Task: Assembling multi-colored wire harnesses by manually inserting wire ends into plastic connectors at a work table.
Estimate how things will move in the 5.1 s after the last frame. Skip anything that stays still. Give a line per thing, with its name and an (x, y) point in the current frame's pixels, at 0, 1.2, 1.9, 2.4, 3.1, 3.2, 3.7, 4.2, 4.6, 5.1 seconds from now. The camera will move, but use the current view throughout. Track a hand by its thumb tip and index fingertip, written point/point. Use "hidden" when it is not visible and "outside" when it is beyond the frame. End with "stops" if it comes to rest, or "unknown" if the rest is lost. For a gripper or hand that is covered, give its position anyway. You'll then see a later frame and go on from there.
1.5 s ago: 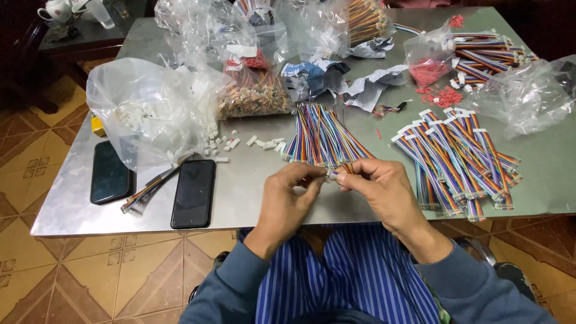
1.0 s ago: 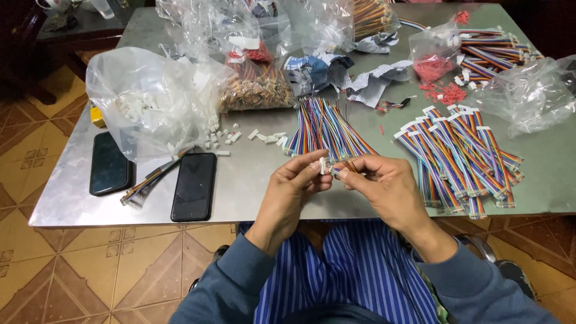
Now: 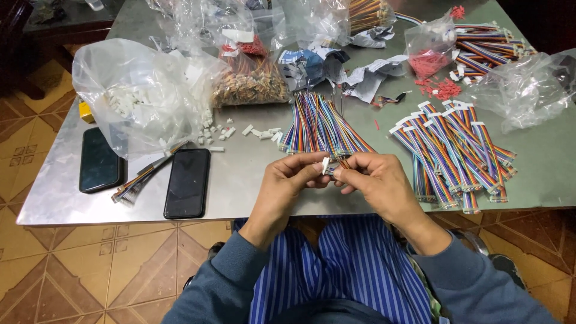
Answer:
rainbow ribbon cable: (345, 166) (345, 171) (344, 171) (343, 171) (343, 169) (343, 171) (345, 174) (369, 174) (331, 147) (339, 151)
white plastic connector: (325, 166) (324, 170) (325, 169) (326, 171) (327, 164) (325, 164) (323, 163) (372, 123) (321, 95) (343, 101)
left hand: (323, 165)/(326, 153) (324, 171)/(324, 160) (322, 171)/(325, 159) (323, 174)/(326, 162) (326, 163)/(328, 165) (325, 162)/(327, 167) (320, 161)/(321, 171) (379, 219)/(366, 201) (345, 186)/(338, 193) (345, 195)/(336, 200)
right hand: (334, 172)/(336, 180) (330, 178)/(332, 178) (336, 180)/(333, 180) (331, 179)/(331, 180) (333, 174)/(329, 175) (331, 174)/(326, 176) (326, 174)/(323, 179) (371, 133)/(367, 137) (335, 179)/(337, 181) (336, 173)/(338, 174)

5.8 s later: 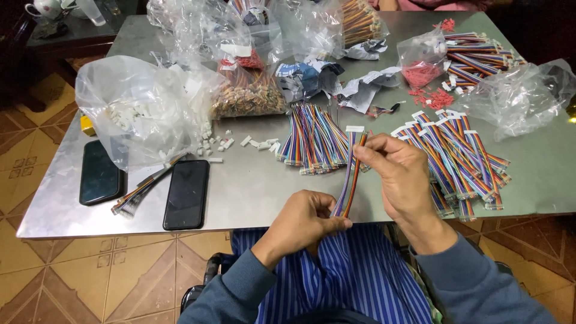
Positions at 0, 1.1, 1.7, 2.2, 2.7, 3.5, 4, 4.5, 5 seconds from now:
rainbow ribbon cable: (350, 176) (350, 211) (358, 209) (361, 216) (362, 215) (364, 214) (338, 189) stops
white plastic connector: (355, 129) (317, 173) (319, 181) (316, 175) stops
left hand: (343, 221)/(334, 223) (319, 171)/(319, 179) (320, 183)/(319, 178) (313, 175)/(316, 167) (317, 176)/(320, 168) (323, 180)/(323, 170) (322, 178)/(322, 167) (320, 179)/(321, 169) (319, 172)/(324, 175)
right hand: (353, 148)/(358, 154) (324, 183)/(322, 184) (336, 179)/(336, 178) (332, 180)/(331, 181) (332, 180)/(330, 182) (333, 183)/(331, 185) (331, 178)/(325, 185) stops

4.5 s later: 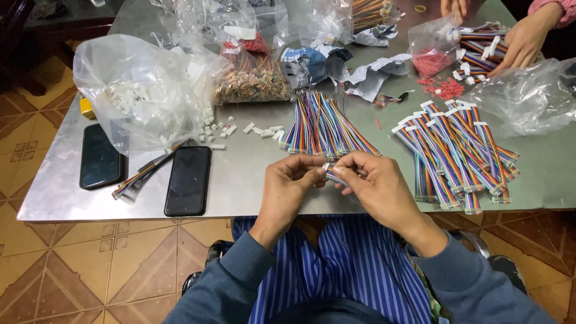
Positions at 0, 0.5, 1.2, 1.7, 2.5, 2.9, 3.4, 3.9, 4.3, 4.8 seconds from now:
rainbow ribbon cable: (342, 180) (339, 180) (343, 183) (353, 202) (356, 208) (433, 155) hidden hidden hidden hidden
white plastic connector: (326, 167) (324, 164) (323, 164) (317, 161) (321, 162) (416, 115) hidden hidden hidden hidden
rainbow ribbon cable: hidden hidden hidden hidden hidden hidden (348, 139) (348, 136) (331, 124) (347, 147)
left hand: (325, 170)/(326, 159) (324, 162)/(329, 165) (323, 158)/(327, 171) (316, 158)/(319, 172) (322, 159)/(321, 177) (319, 153)/(299, 137) (347, 183)/(331, 144) (329, 176)/(326, 151) (330, 157)/(326, 140) (344, 184)/(330, 177)
right hand: (336, 169)/(330, 172) (333, 167)/(327, 172) (332, 168)/(329, 171) (332, 187)/(333, 186) (335, 187)/(337, 188) (424, 125)/(438, 123) (348, 147)/(351, 138) (365, 150)/(355, 127) (340, 156)/(346, 130) (338, 151)/(344, 158)

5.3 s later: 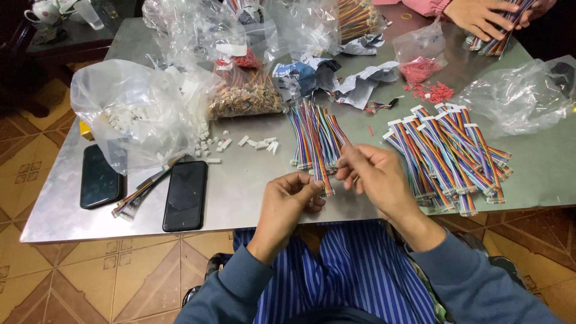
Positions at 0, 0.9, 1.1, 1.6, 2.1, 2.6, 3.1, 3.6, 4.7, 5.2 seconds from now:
rainbow ribbon cable: (318, 155) (326, 151) (330, 151) (341, 157) (339, 158) (352, 168) (337, 215) (345, 221) (348, 189) (339, 171)
white plastic connector: hidden hidden hidden hidden hidden hidden hidden hidden (269, 142) (311, 166)
left hand: (323, 184)/(322, 189) (321, 184)/(321, 190) (327, 184)/(325, 189) (333, 192)/(331, 196) (332, 193)/(329, 196) (340, 200)/(339, 204) (327, 177)/(322, 175) (325, 178)/(321, 176) (276, 151)/(268, 152) (309, 167)/(313, 161)
right hand: (346, 145)/(338, 164) (325, 177)/(331, 181) (325, 177)/(328, 177) (328, 164)/(333, 168) (319, 172)/(325, 175) (346, 150)/(351, 150) (318, 188)/(327, 188) (320, 193)/(329, 194) (325, 175)/(333, 181) (325, 173)/(330, 180)

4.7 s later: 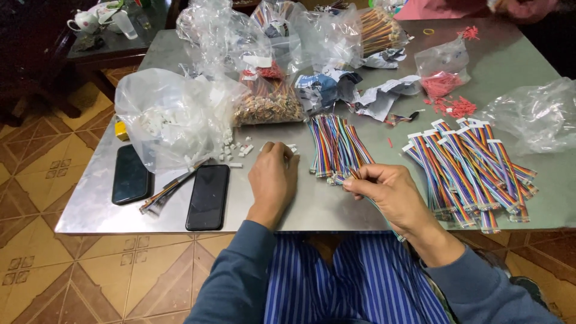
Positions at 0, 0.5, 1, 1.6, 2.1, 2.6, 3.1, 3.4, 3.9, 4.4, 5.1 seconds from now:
rainbow ribbon cable: (367, 200) (360, 181) (357, 183) (361, 186) (380, 208) (360, 184) (360, 186) (357, 184) (360, 184) (382, 190) (354, 160)
white plastic connector: (290, 150) (331, 175) (336, 178) (340, 182) (340, 183) (339, 183) (342, 185) (339, 179) (343, 179) (383, 144) (352, 114)
left hand: (297, 160)/(289, 160) (329, 176)/(333, 171) (333, 177)/(338, 168) (336, 184)/(339, 171) (336, 186)/(339, 172) (336, 187)/(340, 173) (338, 189)/(343, 175) (339, 180)/(340, 184) (343, 179)/(347, 188) (393, 233)/(378, 230) (356, 204)/(349, 205)
right hand: (345, 185)/(353, 191) (346, 183)/(350, 190) (346, 187)/(348, 189) (350, 189)/(351, 196) (346, 192)/(353, 197) (347, 189)/(348, 195) (349, 190)/(345, 196) (346, 189)/(340, 192) (346, 188)/(341, 191) (381, 155)/(373, 156) (345, 191)/(349, 196)

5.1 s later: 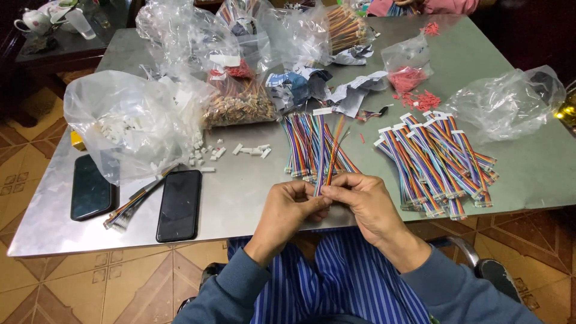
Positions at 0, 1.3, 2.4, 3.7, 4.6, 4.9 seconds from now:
rainbow ribbon cable: (327, 157) (338, 229) (355, 208) (359, 211) (333, 188) (333, 190)
white plastic connector: (322, 112) (315, 185) (315, 187) (317, 184) stops
left hand: (331, 201)/(325, 202) (323, 184)/(319, 185) (321, 189)/(318, 182) (315, 183)/(319, 176) stops
right hand: (320, 189)/(324, 193) (318, 199)/(327, 203) (329, 182)/(327, 181) (330, 182)/(328, 186) (329, 183)/(323, 182) (327, 184)/(321, 184)

